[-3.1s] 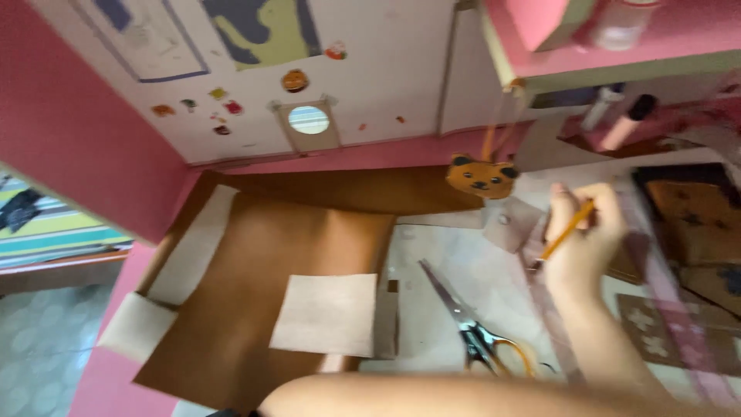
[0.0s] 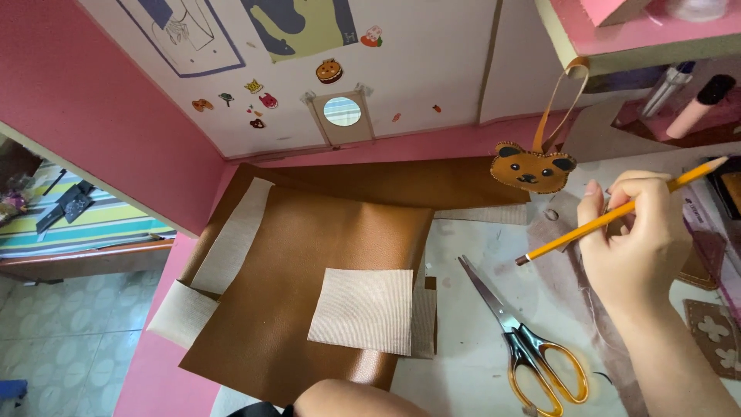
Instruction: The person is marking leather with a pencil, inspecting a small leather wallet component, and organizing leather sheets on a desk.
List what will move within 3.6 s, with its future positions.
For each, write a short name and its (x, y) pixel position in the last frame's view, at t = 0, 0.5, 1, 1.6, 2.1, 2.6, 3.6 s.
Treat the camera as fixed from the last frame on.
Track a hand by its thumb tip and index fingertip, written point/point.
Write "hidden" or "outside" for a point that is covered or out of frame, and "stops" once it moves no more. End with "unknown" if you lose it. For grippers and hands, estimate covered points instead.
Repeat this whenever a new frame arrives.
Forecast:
yellow pencil: (621, 212) (611, 208) (609, 210) (587, 210) (588, 207) (595, 237) (426, 363)
pale rectangular leather piece: (364, 309) (364, 309) (364, 309) (364, 309) (364, 309) (364, 309) (336, 320)
right hand: (596, 185)/(619, 209) (591, 181)/(607, 202) (595, 184)/(613, 207) (583, 189)/(596, 202) (583, 186)/(595, 204) (564, 190)/(597, 210) (395, 355)/(365, 318)

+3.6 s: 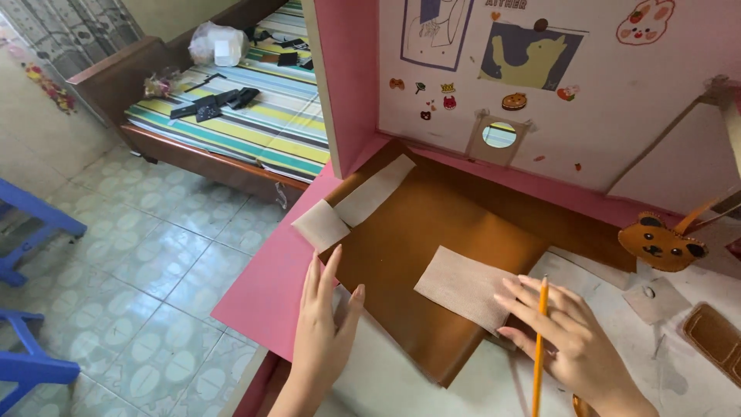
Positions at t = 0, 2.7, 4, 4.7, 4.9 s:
yellow pencil: (540, 350) outside (670, 360) (645, 374) (640, 375)
small stitched brown leather wallet: (714, 341) outside (577, 293) stops
pale rectangular leather piece: (465, 287) outside stops
right hand: (504, 336)/(502, 294) outside (643, 311)/(657, 330) (610, 315)/(608, 317) (604, 316)/(606, 320)

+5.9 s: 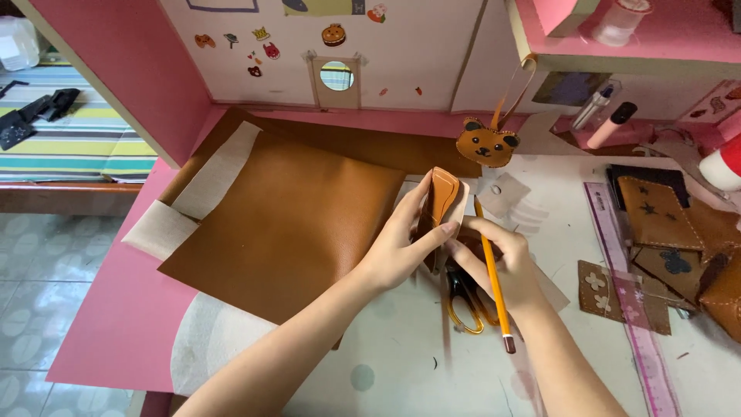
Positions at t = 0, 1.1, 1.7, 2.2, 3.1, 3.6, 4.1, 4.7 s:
yellow pencil: (493, 273) (482, 262) (479, 264) (480, 263) (468, 265) (459, 260) (460, 265) (473, 257)
small stitched brown leather wallet: (443, 215) (450, 216) (457, 217) (422, 214) (417, 217) (409, 218) (407, 221) (427, 198)
left hand: (455, 224)/(431, 168) (434, 230)/(441, 170) (437, 234)/(446, 174) (417, 203)/(416, 157) (414, 197)/(409, 157) (413, 199)/(400, 162) (409, 198)/(393, 162) (435, 237)/(426, 183)
right hand: (450, 243)/(449, 231) (463, 226)/(466, 232) (467, 227)/(477, 245) (439, 243)/(457, 219) (419, 268)/(437, 200) (425, 272)/(434, 203) (426, 269)/(430, 202) (431, 255)/(458, 187)

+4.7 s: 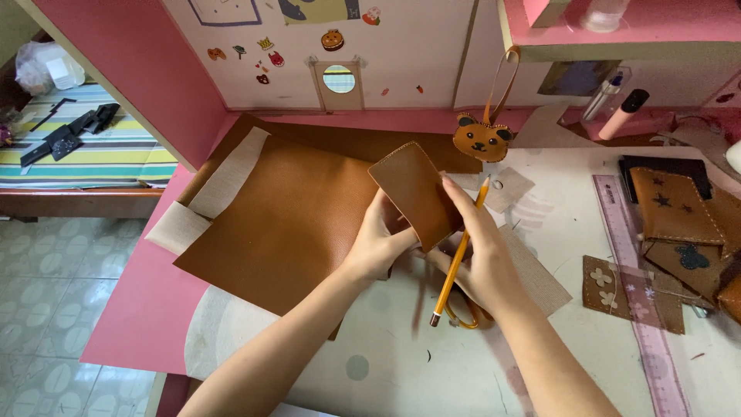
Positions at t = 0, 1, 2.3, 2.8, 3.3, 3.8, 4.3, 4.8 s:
yellow pencil: (460, 251) (455, 257) (497, 248) (502, 248) (494, 251) (494, 250) (502, 249) (521, 244)
small stitched brown leather wallet: (416, 195) (410, 196) (447, 196) (452, 206) (423, 177) (422, 178) (428, 181) (446, 186)
left hand: (427, 233)/(417, 180) (420, 227)/(422, 206) (421, 208)/(409, 167) (416, 200)/(424, 197) (386, 182)/(399, 188) (374, 176)/(391, 193) (367, 173)/(395, 197) (386, 177)/(408, 199)
right hand: (420, 250)/(442, 183) (404, 260)/(437, 182) (471, 220)/(488, 230) (469, 212)/(499, 230) (458, 218)/(492, 231) (462, 212)/(492, 229) (470, 209)/(500, 229) (494, 199)/(522, 224)

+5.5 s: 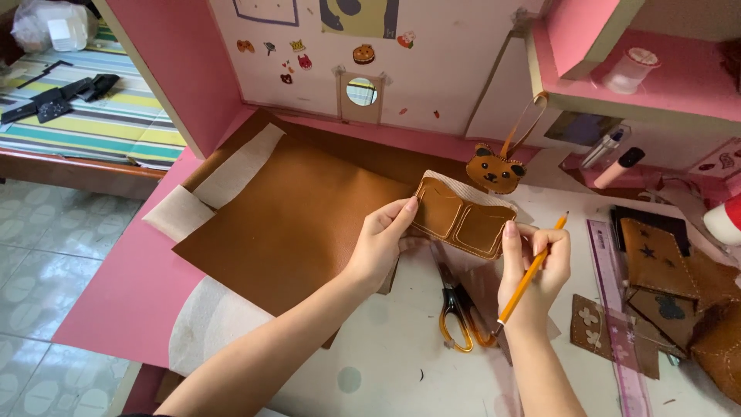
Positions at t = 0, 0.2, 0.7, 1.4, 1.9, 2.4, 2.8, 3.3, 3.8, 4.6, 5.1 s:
yellow pencil: (533, 271) (526, 272) (508, 282) (482, 284) (495, 286) (511, 284) (503, 285) (491, 280) (491, 273) (509, 278) (517, 234)
small stitched brown leather wallet: (462, 215) (460, 210) (454, 209) (432, 215) (449, 233) (456, 240) (455, 225) (446, 225) (439, 221) (427, 220) (424, 226)
left hand: (417, 198)/(434, 202) (413, 196)/(429, 197) (406, 193)/(417, 183) (427, 212)/(395, 165) (426, 209)/(427, 200) (426, 210)/(432, 196) (433, 213)/(422, 182) (439, 217)/(444, 205) (431, 210)/(450, 207) (411, 200)/(431, 195) (419, 200)/(430, 189)
right hand: (513, 224)/(536, 253) (501, 227)/(528, 253) (477, 238)/(506, 266) (444, 259)/(469, 241) (466, 249)/(478, 222) (477, 250)/(479, 227) (481, 248)/(482, 231) (467, 246)/(468, 230) (466, 248)/(469, 224) (527, 274)/(521, 229) (452, 214)/(438, 211)

